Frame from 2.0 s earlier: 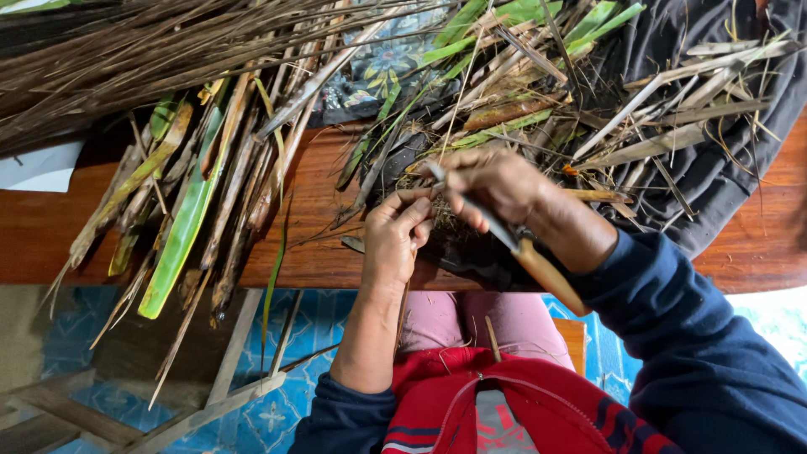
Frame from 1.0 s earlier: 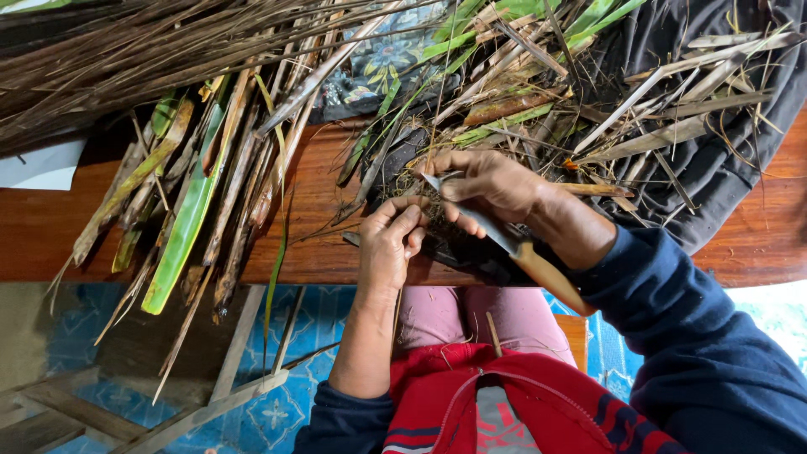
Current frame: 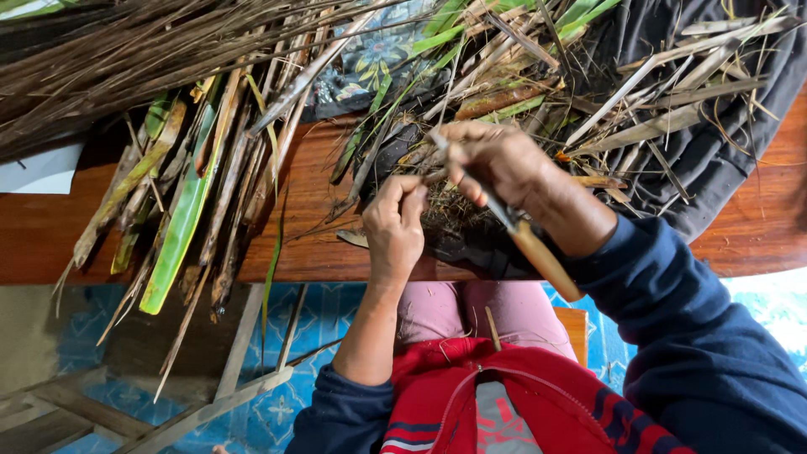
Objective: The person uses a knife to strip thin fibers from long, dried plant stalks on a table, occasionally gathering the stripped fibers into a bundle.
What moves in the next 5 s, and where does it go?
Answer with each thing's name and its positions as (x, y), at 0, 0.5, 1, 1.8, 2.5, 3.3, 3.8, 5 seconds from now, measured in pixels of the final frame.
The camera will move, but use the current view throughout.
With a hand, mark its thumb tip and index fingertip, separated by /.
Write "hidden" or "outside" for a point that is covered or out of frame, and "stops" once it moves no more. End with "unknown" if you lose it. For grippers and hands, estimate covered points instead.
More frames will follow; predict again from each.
knife with wooden handle: (511, 223) (523, 205) (500, 237) (493, 249) (519, 200) (520, 172) (513, 198) (508, 204)
thin dried plant stalk: (420, 185) (390, 206) (411, 198) (390, 197) (370, 224) (366, 234) (253, 250) (594, 290)
left hand: (419, 182)/(427, 189) (391, 213)/(391, 208) (414, 201)/(413, 201) (397, 195)/(391, 196) (387, 206)/(383, 206) (389, 215)/(392, 215) (337, 209)/(354, 206) (716, 432)/(669, 397)
right hand: (452, 147)/(432, 140) (483, 118)/(451, 100) (436, 175)/(426, 176) (423, 198)/(401, 180) (479, 109)/(452, 91) (499, 81)/(486, 77) (479, 96)/(453, 109) (466, 116)/(444, 124)

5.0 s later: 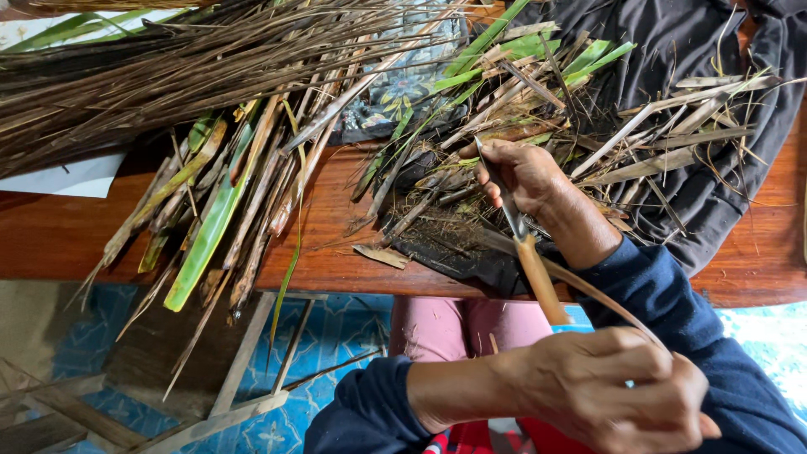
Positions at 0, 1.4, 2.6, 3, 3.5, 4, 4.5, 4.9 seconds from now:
knife with wooden handle: (520, 232) (519, 234) (504, 248) (511, 245) (507, 255) (497, 265) (455, 204) (456, 216)
thin dried plant stalk: (605, 303) (417, 199) (412, 218) (431, 207) (427, 201) (419, 192) (377, 142) (424, 183)
left hand: (722, 434)/(678, 404) (416, 221)/(414, 196) (379, 261)/(382, 248) (424, 226)/(429, 232) (426, 203)/(430, 203) (448, 198)/(444, 214) (375, 166)/(392, 173) (408, 207)/(418, 210)
right hand: (483, 150)/(462, 156) (475, 159)/(461, 157) (463, 172)/(457, 179) (469, 172)/(464, 175) (462, 187)/(447, 179) (443, 214)/(419, 190) (454, 196)/(435, 184) (451, 206)/(424, 178)

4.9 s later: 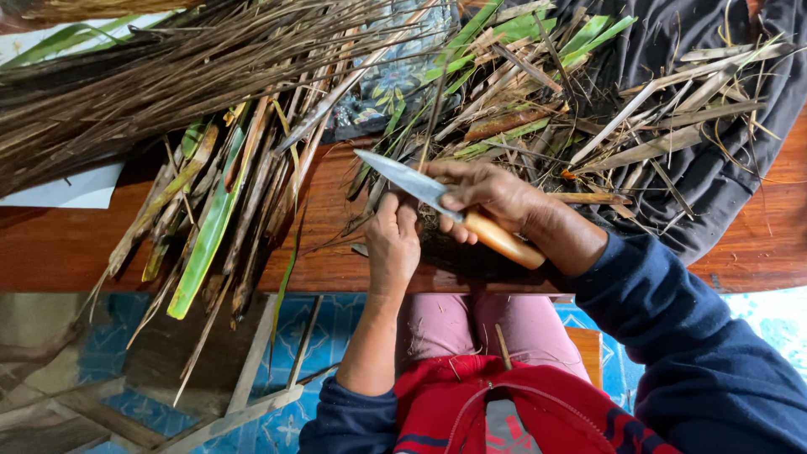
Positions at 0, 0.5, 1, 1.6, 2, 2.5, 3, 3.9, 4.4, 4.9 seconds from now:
knife with wooden handle: (451, 209) (485, 159) (515, 125) (458, 198) (500, 141) (462, 186) (491, 153) (471, 191) (493, 151) (536, 119)
thin dried plant stalk: (417, 177) (418, 203) (404, 198) (430, 183) (433, 205) (424, 197) (439, 214) (441, 208) (444, 216) (424, 212)
left hand: (403, 202)/(414, 204) (406, 227)/(415, 229) (396, 218)/(409, 220) (418, 194)/(425, 198) (423, 222)/(430, 234) (415, 212)/(426, 214) (427, 235)/(437, 242) (431, 228)/(438, 231) (431, 243)/(441, 252) (413, 249)/(421, 259)
right hand: (445, 200)/(417, 171) (474, 151)/(461, 127) (506, 121)/(504, 87) (447, 189)/(427, 164) (502, 128)/(485, 124) (457, 177)/(441, 155) (483, 135)/(478, 139) (465, 176)/(446, 174) (485, 128)/(483, 136) (535, 100)/(528, 71)

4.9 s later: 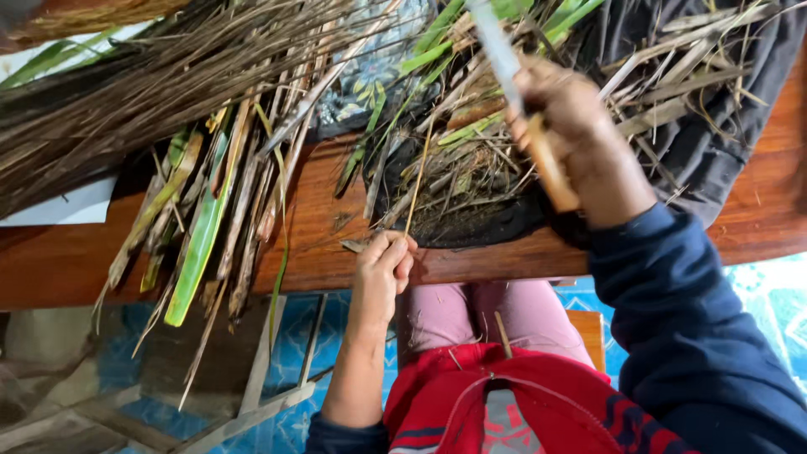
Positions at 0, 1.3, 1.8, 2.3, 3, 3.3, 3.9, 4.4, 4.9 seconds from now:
knife with wooden handle: (520, 103) (462, 190) (495, 132) (445, 212) (447, 209) (451, 203) (451, 198) (478, 154) (479, 144)
thin dried plant stalk: (414, 204) (411, 191) (424, 204) (420, 182) (409, 185) (426, 190) (396, 212) (412, 225) (372, 230)
left hand: (405, 242)/(413, 252) (411, 206)/(417, 206) (415, 219)/(420, 231) (403, 213)/(405, 216) (400, 211)/(400, 216) (416, 209)/(418, 214) (391, 218)/(394, 223) (410, 229)/(409, 235) (367, 241)/(368, 246)
right hand: (517, 84)/(509, 54) (454, 175)/(431, 151) (488, 113)/(477, 117) (434, 198)/(412, 189) (445, 194)/(423, 180) (443, 185)/(431, 188) (442, 184)/(422, 167) (465, 135)/(463, 140) (477, 134)/(467, 120)

